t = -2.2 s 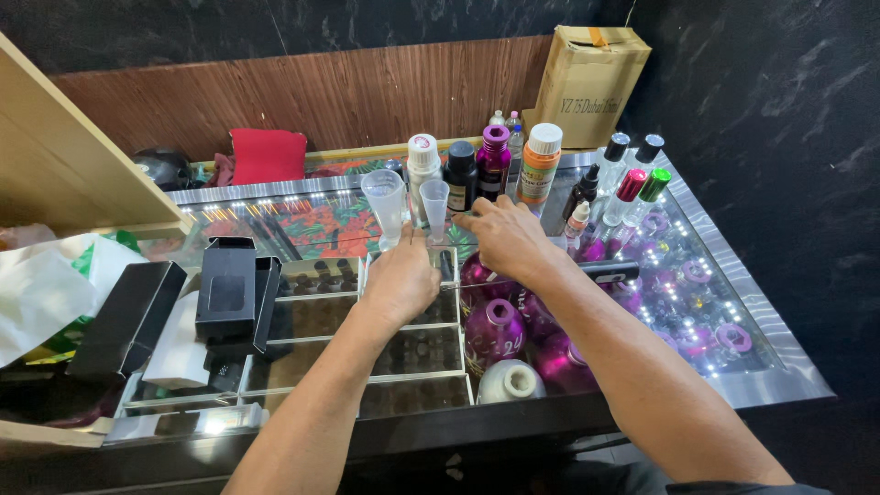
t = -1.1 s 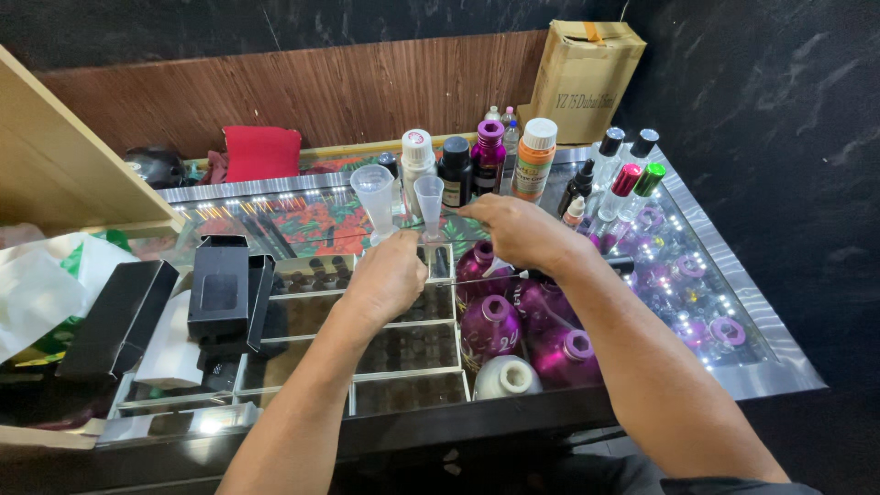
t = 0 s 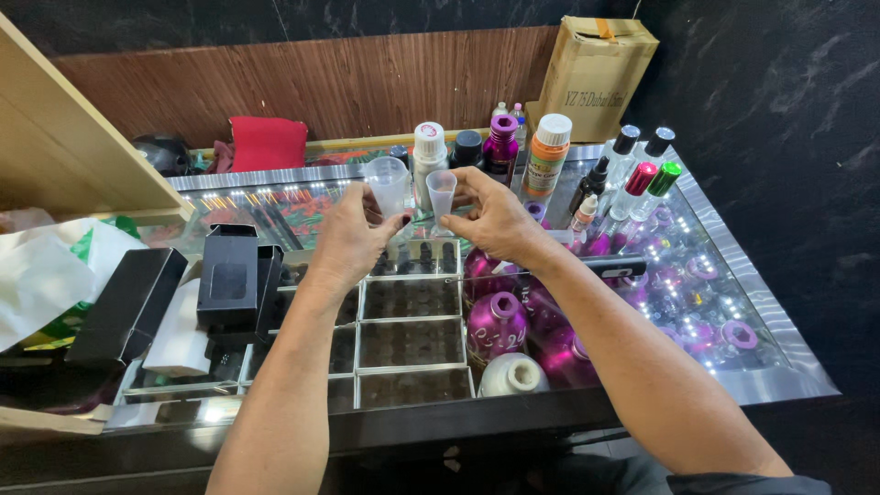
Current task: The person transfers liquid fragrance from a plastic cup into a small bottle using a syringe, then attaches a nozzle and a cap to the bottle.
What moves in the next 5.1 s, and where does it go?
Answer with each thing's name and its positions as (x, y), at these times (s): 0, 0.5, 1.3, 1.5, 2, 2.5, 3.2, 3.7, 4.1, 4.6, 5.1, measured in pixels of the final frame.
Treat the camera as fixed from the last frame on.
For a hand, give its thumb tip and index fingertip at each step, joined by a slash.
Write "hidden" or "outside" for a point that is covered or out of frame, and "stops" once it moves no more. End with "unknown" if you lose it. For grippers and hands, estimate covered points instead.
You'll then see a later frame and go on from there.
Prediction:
large clear plastic measuring cup: (389, 190) (404, 188) (420, 199) (421, 201) (426, 198) (425, 201) (429, 199) (419, 195) stops
small clear plastic measuring cup: (441, 198) (459, 186) (474, 169) (472, 169) (469, 167) (464, 169) (468, 168) (494, 170) (497, 174) (498, 180) (502, 181)
left hand: (412, 216)/(381, 207) (417, 214)/(400, 194) (424, 225)/(417, 191) (427, 226)/(419, 191) (430, 227)/(423, 193) (429, 225)/(423, 193) (429, 226)/(423, 192) (423, 224)/(417, 194) stops
right hand: (439, 221)/(436, 176) (448, 205)/(454, 175) (476, 187)/(474, 159) (478, 187)/(475, 157) (484, 179)/(475, 154) (486, 169)/(472, 158) (489, 166)/(470, 162) (485, 190)/(497, 161) (488, 192)/(502, 165) (486, 205)/(501, 173) (514, 214)/(522, 184)

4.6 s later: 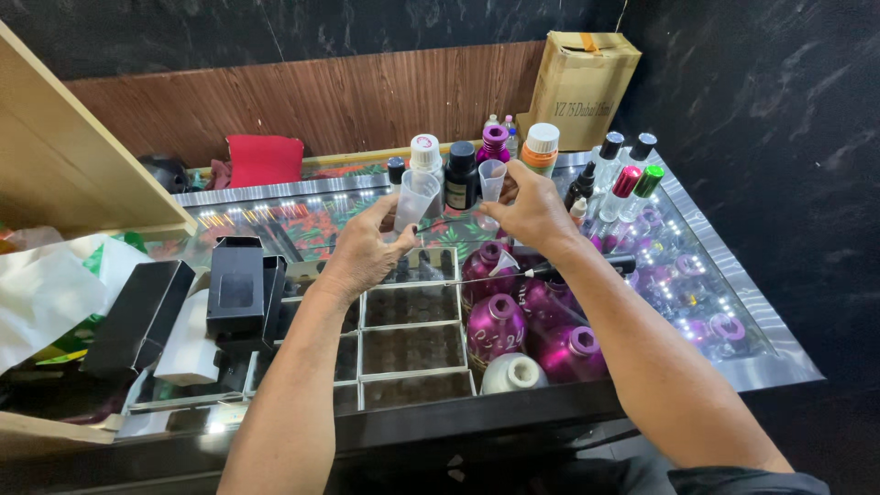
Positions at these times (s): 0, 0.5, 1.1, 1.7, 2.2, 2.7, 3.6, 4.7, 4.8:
large clear plastic measuring cup: (414, 203) (413, 202) (410, 202) (409, 206) (416, 209) (429, 217) (435, 219) stops
black handheld electric mixer: (604, 265) (604, 265) (577, 265) (586, 222) (589, 192) (551, 185) (540, 175) stops
left hand: (416, 231)/(410, 202) (416, 230)/(408, 204) (415, 230)/(408, 200) (404, 234)/(408, 199) (410, 238)/(417, 199) (427, 243)/(427, 208) (431, 244)/(433, 211) stops
right hand: (480, 211)/(493, 180) (507, 218)/(513, 190) (605, 280)/(587, 255) (618, 235)/(602, 219) (623, 202)/(605, 190) (563, 193)/(566, 162) (560, 164)/(556, 133) stops

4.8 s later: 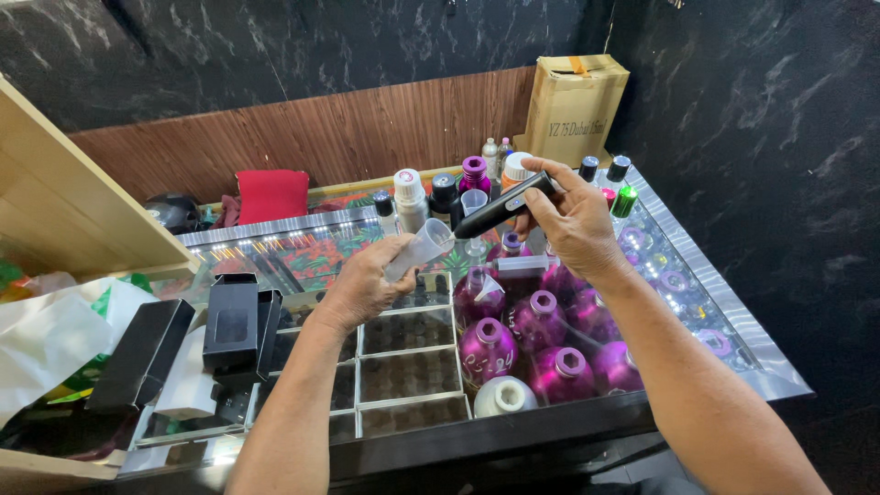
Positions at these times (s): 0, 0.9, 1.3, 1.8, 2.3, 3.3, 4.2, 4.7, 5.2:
large clear plastic measuring cup: (421, 247) (421, 250) (424, 250) (424, 247) (422, 246) (397, 241) (391, 236) stops
black handheld electric mixer: (502, 206) (500, 208) (503, 207) (507, 204) (506, 202) (614, 226) (546, 279) (521, 277) (511, 278)
left hand: (418, 274)/(418, 240) (419, 274)/(417, 241) (421, 273)/(421, 241) (421, 272)/(420, 238) (423, 271)/(421, 237) (405, 277)/(404, 241) (398, 270)/(389, 232) (396, 270)/(386, 227) (397, 269)/(383, 225)
right hand: (526, 194)/(524, 159) (526, 194)/(522, 168) (525, 191)/(522, 169) (533, 189)/(529, 166) (538, 186)/(534, 160) (653, 213)/(657, 203) (574, 302)/(566, 266) (546, 290)/(535, 262) (505, 249)/(508, 199)

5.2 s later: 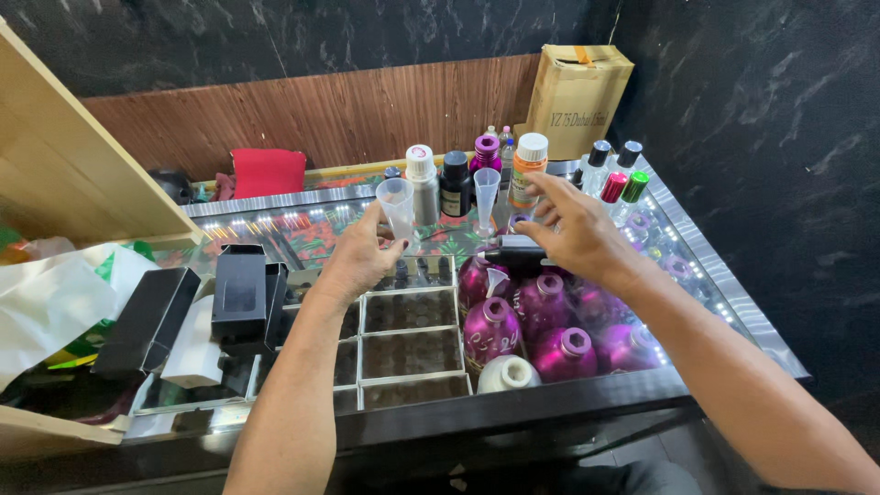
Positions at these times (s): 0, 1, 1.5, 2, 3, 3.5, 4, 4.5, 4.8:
small clear plastic measuring cup: (485, 197) (451, 201) stops
purple metal bottle with black label: (485, 162) (485, 162) (485, 162) (483, 177) (498, 210) (469, 234) stops
purple screw cap: (487, 144) (487, 144) (487, 144) (488, 149) (526, 181) (491, 206) (495, 202) (495, 206) (509, 190)
left hand: (408, 245)/(394, 201) (411, 247)/(391, 220) (413, 245)/(384, 221) (381, 202)/(362, 218) (485, 251)/(463, 212) (480, 261)/(458, 219) stops
right hand: (517, 227)/(524, 177) (451, 213)/(453, 154) (480, 175)/(479, 134) (478, 174)/(492, 163) (507, 184)/(530, 183) (485, 202)/(488, 212) (492, 218)/(488, 184) (489, 213)/(475, 198) (506, 200)/(498, 181)

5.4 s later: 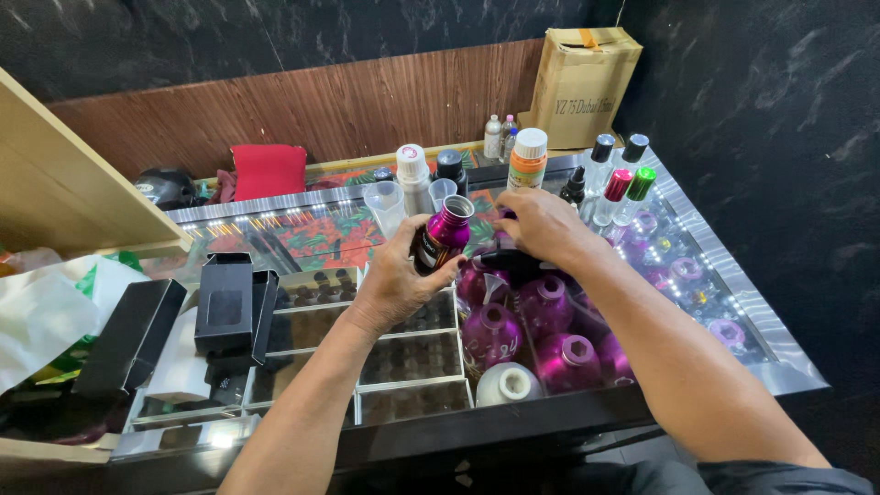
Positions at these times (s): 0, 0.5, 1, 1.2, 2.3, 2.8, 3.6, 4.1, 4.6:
purple metal bottle with black label: (441, 237) (435, 240) (435, 245) (430, 244) (425, 250) (425, 248) (428, 245) (433, 246) (435, 246)
clear plastic syringe with needle: (518, 244) (518, 244) (518, 244) (520, 246) (556, 218) (527, 205) (487, 201) stops
left hand: (463, 264)/(438, 221) (453, 271)/(434, 227) (448, 276)/(433, 233) (444, 277)/(428, 234) (436, 286)/(420, 244) (434, 285)/(420, 243) (442, 279)/(422, 241) stops
right hand: (498, 223)/(498, 209) (539, 233)/(535, 231) (539, 243)/(527, 233) (538, 250)/(526, 240) (569, 217)/(557, 221) (538, 207)/(528, 183) (505, 171)/(509, 164) (526, 171)/(516, 167) (516, 156)/(496, 158)

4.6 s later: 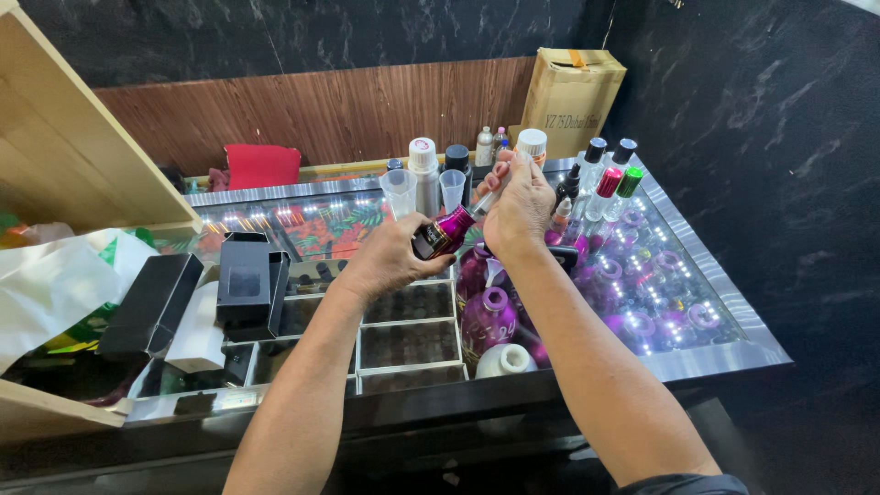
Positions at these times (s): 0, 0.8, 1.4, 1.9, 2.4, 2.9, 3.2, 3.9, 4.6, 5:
clear plastic syringe with needle: (496, 194) (492, 189) (495, 184) (497, 190) (497, 192) (499, 194) (500, 197) (501, 198) (523, 171) (567, 176)
right hand: (520, 153)/(502, 153) (527, 143)/(519, 131) (534, 145)/(515, 139) (540, 143)/(527, 138) (544, 141)/(537, 134) (552, 145)/(540, 137) (549, 146)/(526, 148) (557, 139)/(527, 152) (539, 153)/(571, 118) (603, 159)/(635, 145)

